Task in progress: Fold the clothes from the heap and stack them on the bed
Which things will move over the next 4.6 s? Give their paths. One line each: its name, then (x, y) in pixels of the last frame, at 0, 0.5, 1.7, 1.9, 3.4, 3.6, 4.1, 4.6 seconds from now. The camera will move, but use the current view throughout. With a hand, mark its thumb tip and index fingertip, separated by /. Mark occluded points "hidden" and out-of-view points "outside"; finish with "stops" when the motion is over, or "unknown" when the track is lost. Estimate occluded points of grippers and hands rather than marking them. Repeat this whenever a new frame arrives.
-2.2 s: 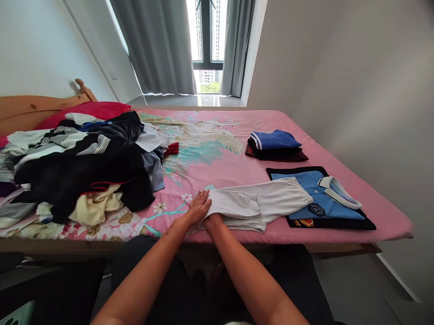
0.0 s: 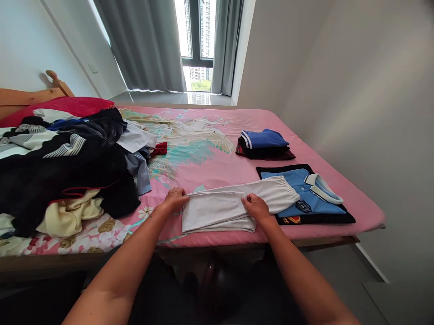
left hand: (187, 198)/(185, 198) (186, 196)/(185, 197) (253, 211)/(250, 196) (250, 214)/(248, 195) (204, 209)/(204, 199) (204, 212)/(205, 201) (205, 212)/(205, 205) (204, 224)/(206, 214)
right hand: (243, 198)/(246, 200) (245, 195)/(246, 197) (285, 190)/(290, 190) (286, 187)/(291, 185) (233, 199)/(234, 197) (230, 192)/(230, 190) (235, 204)/(236, 204) (235, 201)/(235, 200)

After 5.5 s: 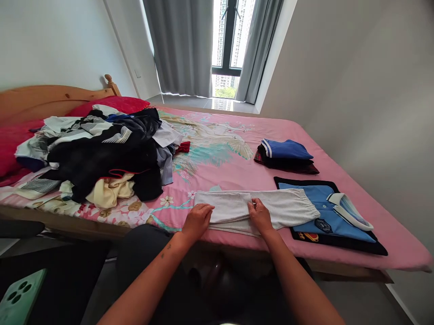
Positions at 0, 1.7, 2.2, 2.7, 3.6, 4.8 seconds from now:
light grey trousers: (250, 209) (241, 204) (223, 209) (223, 209) (228, 207) (231, 198)
left hand: (211, 211)/(216, 208) (258, 218)/(255, 202) unknown
right hand: (250, 202)/(250, 201) (280, 184)/(274, 182) (211, 206)/(212, 198) (211, 205)/(210, 202) (237, 203)/(239, 192) (269, 208)/(264, 205)

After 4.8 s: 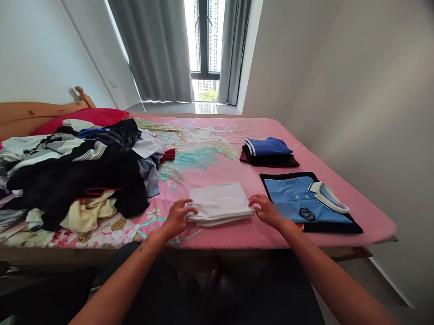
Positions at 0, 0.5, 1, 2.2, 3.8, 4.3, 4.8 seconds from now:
light grey trousers: (219, 203) (218, 203) (216, 208) (216, 206) (269, 139) stops
left hand: (185, 218)/(195, 211) (210, 217)/(211, 203) (191, 231)/(194, 221) (201, 213)/(205, 210) unknown
right hand: (256, 208)/(251, 206) (229, 210)/(228, 199) (236, 214)/(238, 202) (229, 210)/(225, 205) (276, 142)/(273, 140) (273, 141)/(271, 141) (269, 143)/(266, 142)

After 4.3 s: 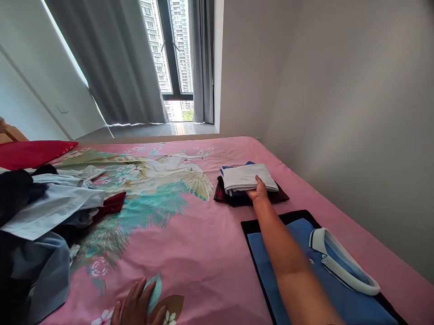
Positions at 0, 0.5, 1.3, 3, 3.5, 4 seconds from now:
light grey trousers: (249, 177) (246, 177) (235, 182) outside stops
right hand: (254, 176)/(252, 175) (250, 177)/(247, 176) (262, 190)/(267, 187) outside/(141, 304) unknown

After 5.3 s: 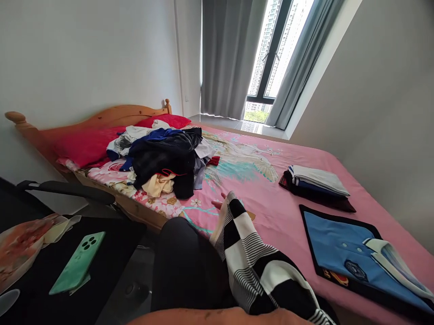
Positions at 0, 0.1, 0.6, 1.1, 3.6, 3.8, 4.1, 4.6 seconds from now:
black and cream striped shorts: (253, 246) (258, 252) (245, 199) (259, 216) (231, 210) (241, 201) (243, 210) (247, 215)

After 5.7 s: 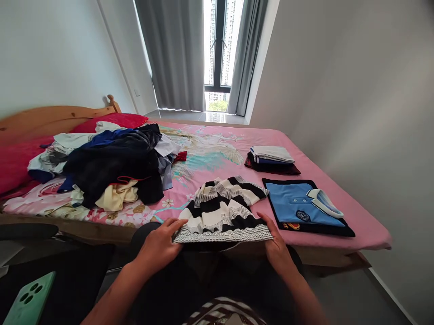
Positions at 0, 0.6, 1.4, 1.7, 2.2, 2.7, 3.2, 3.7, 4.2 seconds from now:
black and cream striped shorts: (222, 212) (236, 165) (222, 124) (216, 186) (217, 197) (215, 196) (237, 181) (247, 180) (233, 115)
left hand: (178, 241)/(189, 222) (169, 119)/(158, 108) (185, 98)/(169, 98) (191, 213)/(195, 211) (200, 246)/(209, 229) (194, 235)/(203, 226) (196, 166)/(184, 172) (186, 123)/(175, 138) (200, 61)/(185, 59)
right hand: (263, 230)/(258, 214) (339, 118)/(337, 99) (275, 101)/(285, 107) (255, 205)/(255, 204) (259, 237)/(258, 221) (257, 230)/(248, 221) (298, 168)/(292, 166) (333, 126)/(314, 129) (328, 56)/(308, 62)

